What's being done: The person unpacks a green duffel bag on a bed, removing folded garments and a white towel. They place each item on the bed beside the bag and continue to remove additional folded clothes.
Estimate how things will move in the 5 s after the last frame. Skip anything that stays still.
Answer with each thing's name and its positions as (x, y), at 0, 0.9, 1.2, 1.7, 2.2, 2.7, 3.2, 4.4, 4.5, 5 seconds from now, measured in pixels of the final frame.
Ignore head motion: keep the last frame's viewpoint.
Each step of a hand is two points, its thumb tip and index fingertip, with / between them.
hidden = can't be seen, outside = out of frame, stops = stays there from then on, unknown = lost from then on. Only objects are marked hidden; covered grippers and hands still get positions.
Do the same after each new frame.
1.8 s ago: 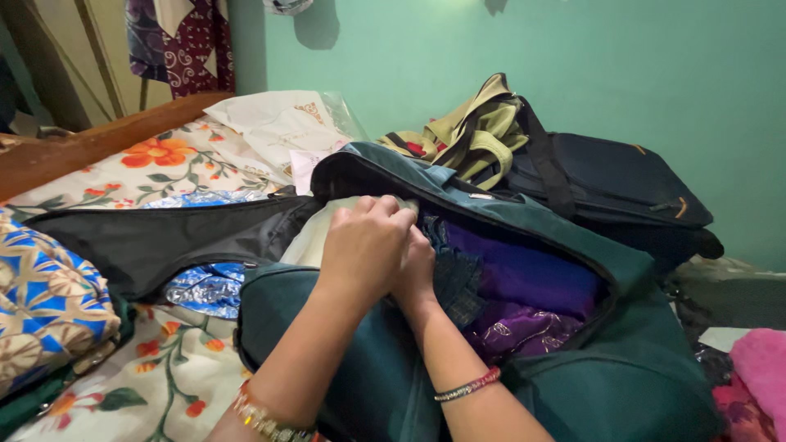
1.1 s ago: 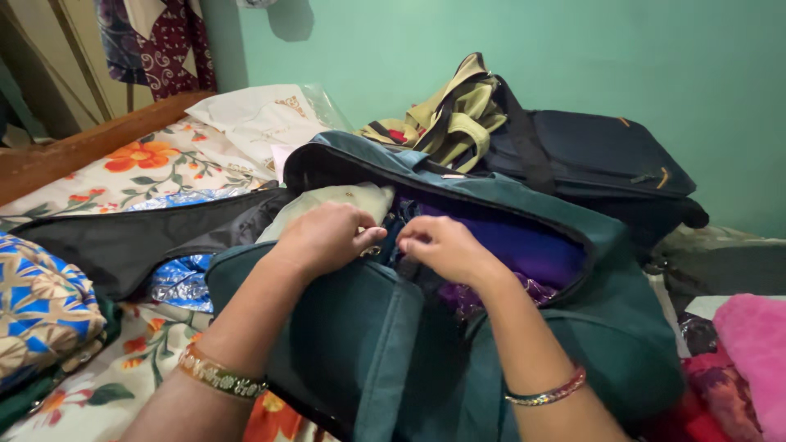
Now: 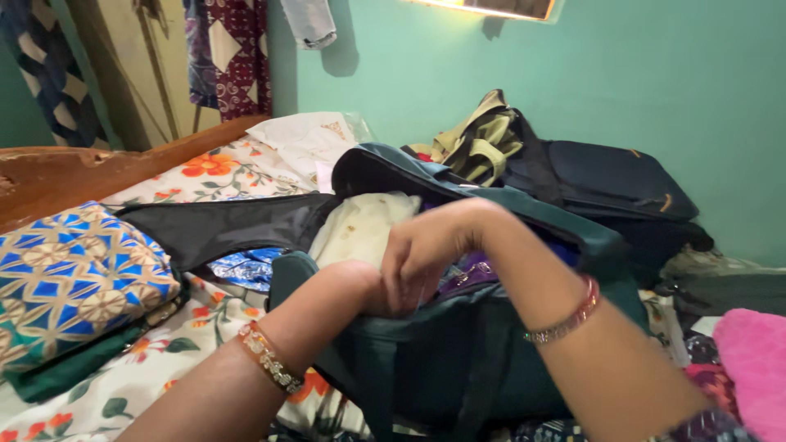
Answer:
folded cream cloth with gold dots: (362, 227) (362, 227) (359, 218) (361, 230) (357, 231) (359, 230) (355, 227) (350, 226) (357, 230) (404, 236)
green duffel bag: (454, 307) (463, 297) (457, 278) stops
left hand: (389, 311)/(384, 298) (407, 268)/(402, 244) (387, 237)/(362, 209) (402, 237)/(376, 215) (394, 223)/(388, 221) (390, 221)/(362, 206) (383, 226)/(375, 229) (370, 228)/(365, 224) (376, 231)/(378, 230) (420, 241)/(419, 245)
right hand: (412, 287)/(402, 304) (396, 276)/(392, 266) (403, 266)/(395, 254) (407, 269)/(402, 263) (406, 261)/(401, 261) (405, 254)/(403, 249) (418, 257)/(416, 244) (406, 271)/(395, 252) (405, 270)/(397, 252) (440, 241)/(441, 229)

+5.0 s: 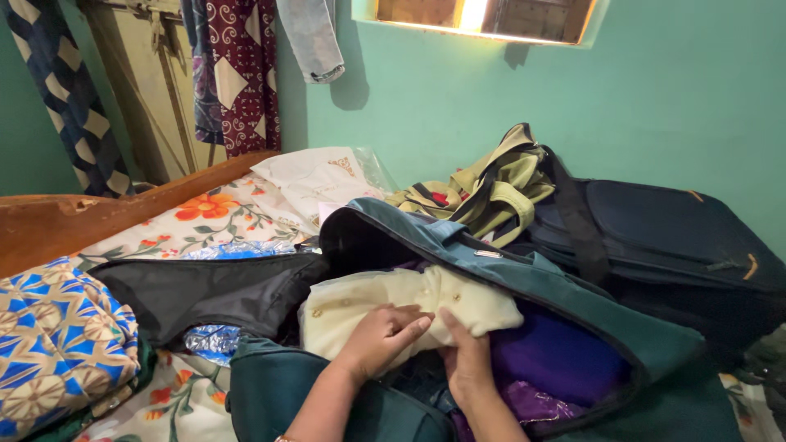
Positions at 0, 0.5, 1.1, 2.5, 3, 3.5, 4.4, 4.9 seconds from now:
folded cream cloth with gold dots: (408, 309) (447, 274) outside outside outside outside outside outside
left hand: (426, 326)/(426, 325) (427, 296)/(390, 230) (313, 309)/(306, 248) outside outside outside (12, 363)/outside (42, 408)/(25, 380)
right hand: (453, 317)/(455, 297) (470, 304)/(480, 263) (313, 219)/(294, 187) (96, 320)/(72, 258) (87, 341)/(81, 295) (57, 372)/(31, 340) outside/(43, 404) outside/(61, 415)

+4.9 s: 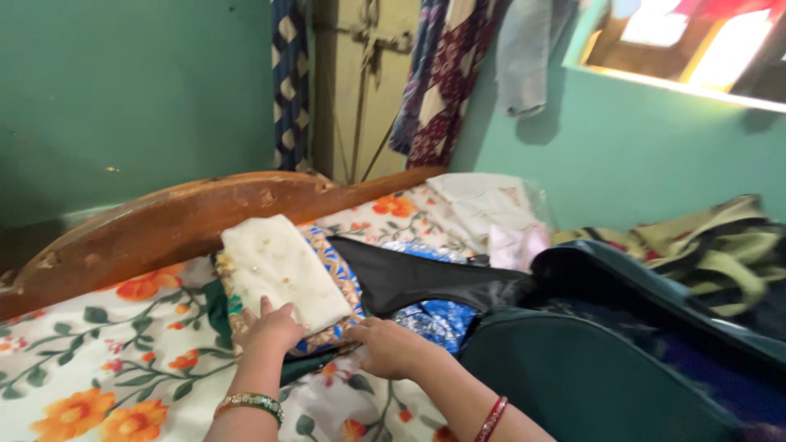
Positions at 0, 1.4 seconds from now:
folded cream cloth with gold dots: (282, 273) (425, 342)
green duffel bag: (626, 362) outside
left hand: (304, 325)/(292, 302) (611, 326)/(608, 288)
right hand: (362, 366)/(343, 335) (673, 399)/(658, 368)

